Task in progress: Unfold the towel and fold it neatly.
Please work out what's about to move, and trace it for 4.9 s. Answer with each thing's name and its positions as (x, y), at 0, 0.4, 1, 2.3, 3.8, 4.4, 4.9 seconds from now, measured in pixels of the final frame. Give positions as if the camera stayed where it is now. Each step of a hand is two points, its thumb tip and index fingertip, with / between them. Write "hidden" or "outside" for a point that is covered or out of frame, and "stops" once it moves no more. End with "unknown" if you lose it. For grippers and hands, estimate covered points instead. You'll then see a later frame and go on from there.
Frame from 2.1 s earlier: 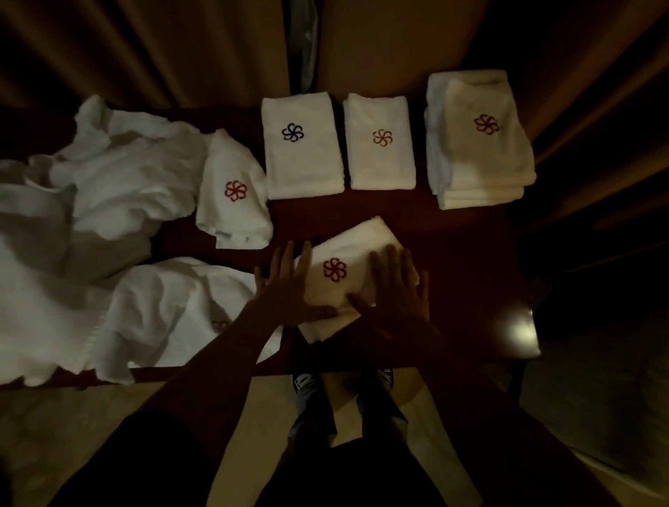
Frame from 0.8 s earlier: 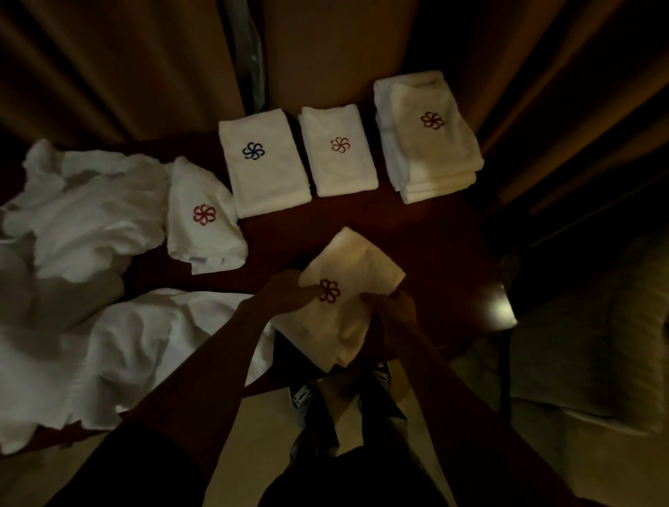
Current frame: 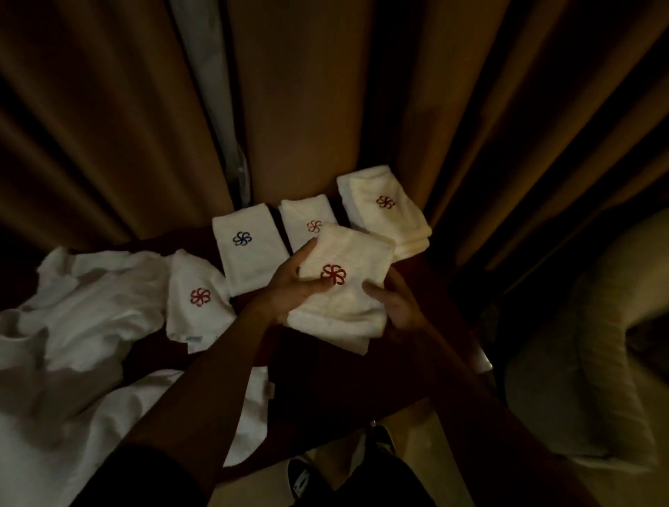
folded white towel with red flower: (341, 284) (363, 235) (386, 190) (386, 205) (393, 195) stops
left hand: (333, 280)/(317, 239) (360, 236)/(344, 198) (396, 205)/(356, 174) (387, 209)/(356, 195) (385, 225)/(379, 221) (380, 230)/(377, 224) (390, 213)/(375, 218)
right hand: (359, 284)/(365, 262) (380, 242)/(385, 212) (403, 199)/(401, 166) (417, 196)/(412, 202) (434, 203)/(428, 192) (423, 214)/(426, 208) (429, 193)/(427, 206)

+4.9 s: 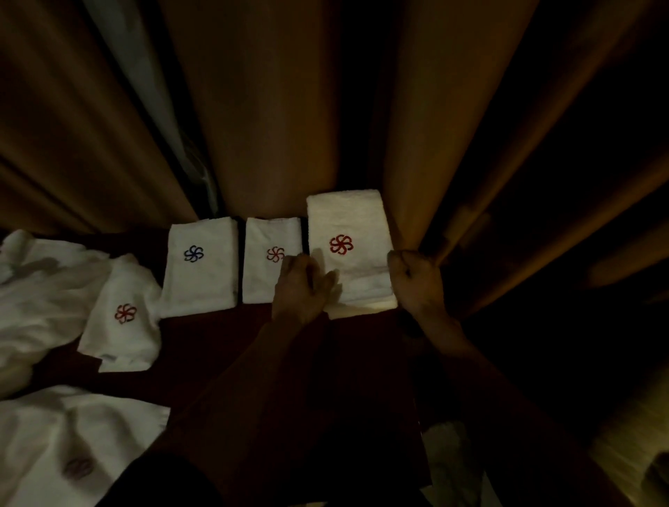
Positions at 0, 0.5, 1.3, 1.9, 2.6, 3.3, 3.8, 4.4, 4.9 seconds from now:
white hand towel with faint orange flower: (75, 439) (75, 439) (75, 439) (75, 439) (95, 445) (194, 421) (203, 427) (224, 419) (244, 407)
left hand: (335, 270)/(319, 270) (344, 279)/(316, 253) (164, 329)/(152, 306) (43, 446)/(34, 405) (81, 416)/(76, 395) (182, 385)/(169, 358) (159, 398)/(153, 377) (171, 407)/(168, 382) (190, 424)/(180, 358)
right hand: (391, 254)/(388, 268) (380, 272)/(390, 261) (189, 306)/(204, 272) (97, 438)/(125, 388) (174, 388)/(165, 394) (293, 340)/(289, 338) (311, 349)/(309, 346) (262, 400)/(277, 386) (298, 428)/(316, 371)

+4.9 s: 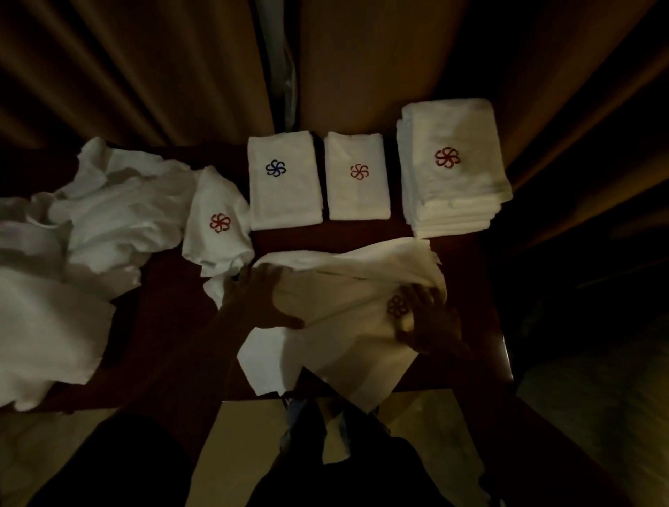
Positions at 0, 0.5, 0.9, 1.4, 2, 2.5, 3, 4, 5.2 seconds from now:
white hand towel with faint orange flower: (337, 314) (348, 314) (349, 317) (348, 312) (336, 313) (335, 309) (335, 322) (322, 327) (324, 339)
left hand: (304, 321)/(278, 266) (294, 315)/(249, 289) (310, 347)/(251, 287) (225, 337)/(204, 312) (287, 350)/(265, 286) (228, 320)/(230, 281) (220, 322)/(215, 305) (251, 370)/(240, 303) (225, 295)/(225, 283)
right hand: (393, 331)/(407, 284) (389, 312)/(401, 293) (368, 352)/(393, 303) (399, 346)/(423, 297) (370, 359)/(392, 297) (409, 357)/(406, 294) (368, 342)/(386, 302) (344, 345)/(358, 296) (396, 294)/(403, 259)

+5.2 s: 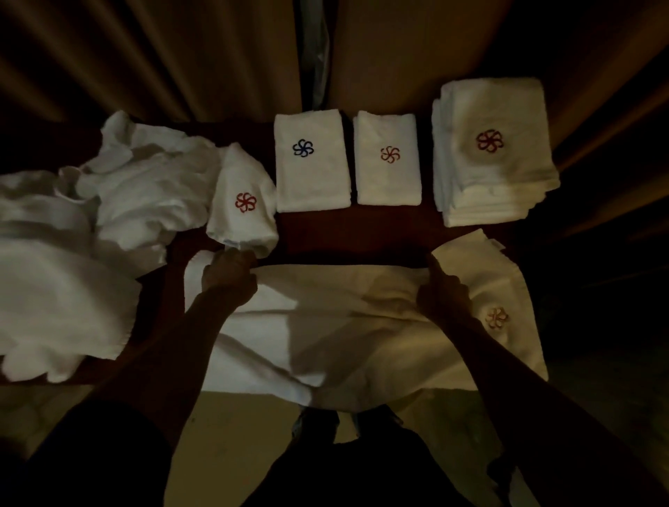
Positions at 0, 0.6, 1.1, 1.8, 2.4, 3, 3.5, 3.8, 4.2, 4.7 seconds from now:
white hand towel with faint orange flower: (355, 326) (352, 297) (354, 309) (350, 326) (348, 308) (355, 317) (353, 317) (351, 318) (342, 320) (330, 320)
left hand: (251, 277)/(251, 265) (241, 216)/(222, 211) (233, 249)/(218, 249) (245, 315)/(234, 295) (240, 306)/(233, 273) (212, 307)/(213, 288) (225, 317)/(215, 288) (227, 316)/(196, 288) (210, 309)/(182, 285) (190, 301)/(181, 289)
right hand: (427, 283)/(435, 248) (441, 225)/(453, 229) (454, 255)/(461, 251) (446, 330)/(448, 305) (453, 288)/(451, 264) (474, 299)/(489, 293) (478, 322)/(500, 312) (459, 320)/(487, 294) (357, 300)/(371, 258) (263, 297)/(276, 262)

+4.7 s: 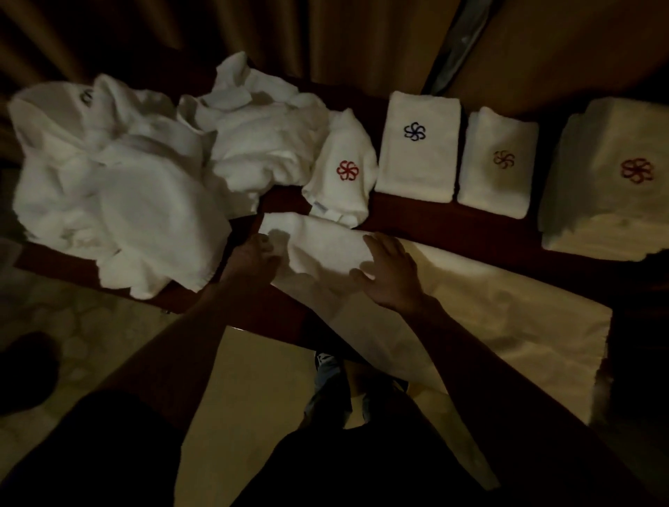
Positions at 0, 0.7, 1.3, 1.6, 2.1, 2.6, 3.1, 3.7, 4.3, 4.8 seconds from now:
left hand: (281, 256)/(269, 241) (269, 256)/(258, 243) (249, 282)/(237, 280) (241, 306)/(224, 294) (289, 254)/(273, 239) (263, 260)/(258, 228) (334, 258)/(305, 221) (332, 259)/(304, 215) (335, 305)/(299, 254) (328, 388)/(327, 339)
right hand: (352, 270)/(367, 240) (334, 275)/(338, 240) (342, 270)/(343, 238) (351, 270)/(355, 237) (354, 270)/(379, 239) (348, 267)/(363, 229) (421, 260)/(453, 245) (432, 279)/(469, 255) (462, 326)/(499, 296) (501, 428)/(539, 390)

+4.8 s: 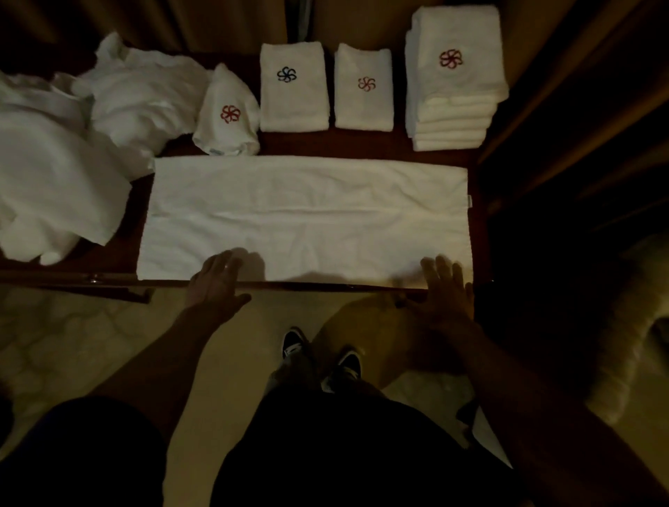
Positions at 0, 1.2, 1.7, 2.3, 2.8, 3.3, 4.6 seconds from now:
white hand towel with faint orange flower: (309, 221) (309, 220) (314, 220) (315, 212) (313, 200) (312, 194) (317, 195)
left hand: (248, 303)/(238, 261) (238, 292)/(232, 271) (236, 271)/(231, 264) (234, 251)/(229, 249) (231, 199)/(224, 200) (231, 167)/(228, 167) (241, 176)/(227, 158)
right hand: (401, 297)/(427, 260) (422, 291)/(427, 278) (411, 295)/(424, 275) (432, 273)/(436, 269) (451, 243)/(450, 225) (457, 194)/(462, 191) (413, 172)/(431, 155)

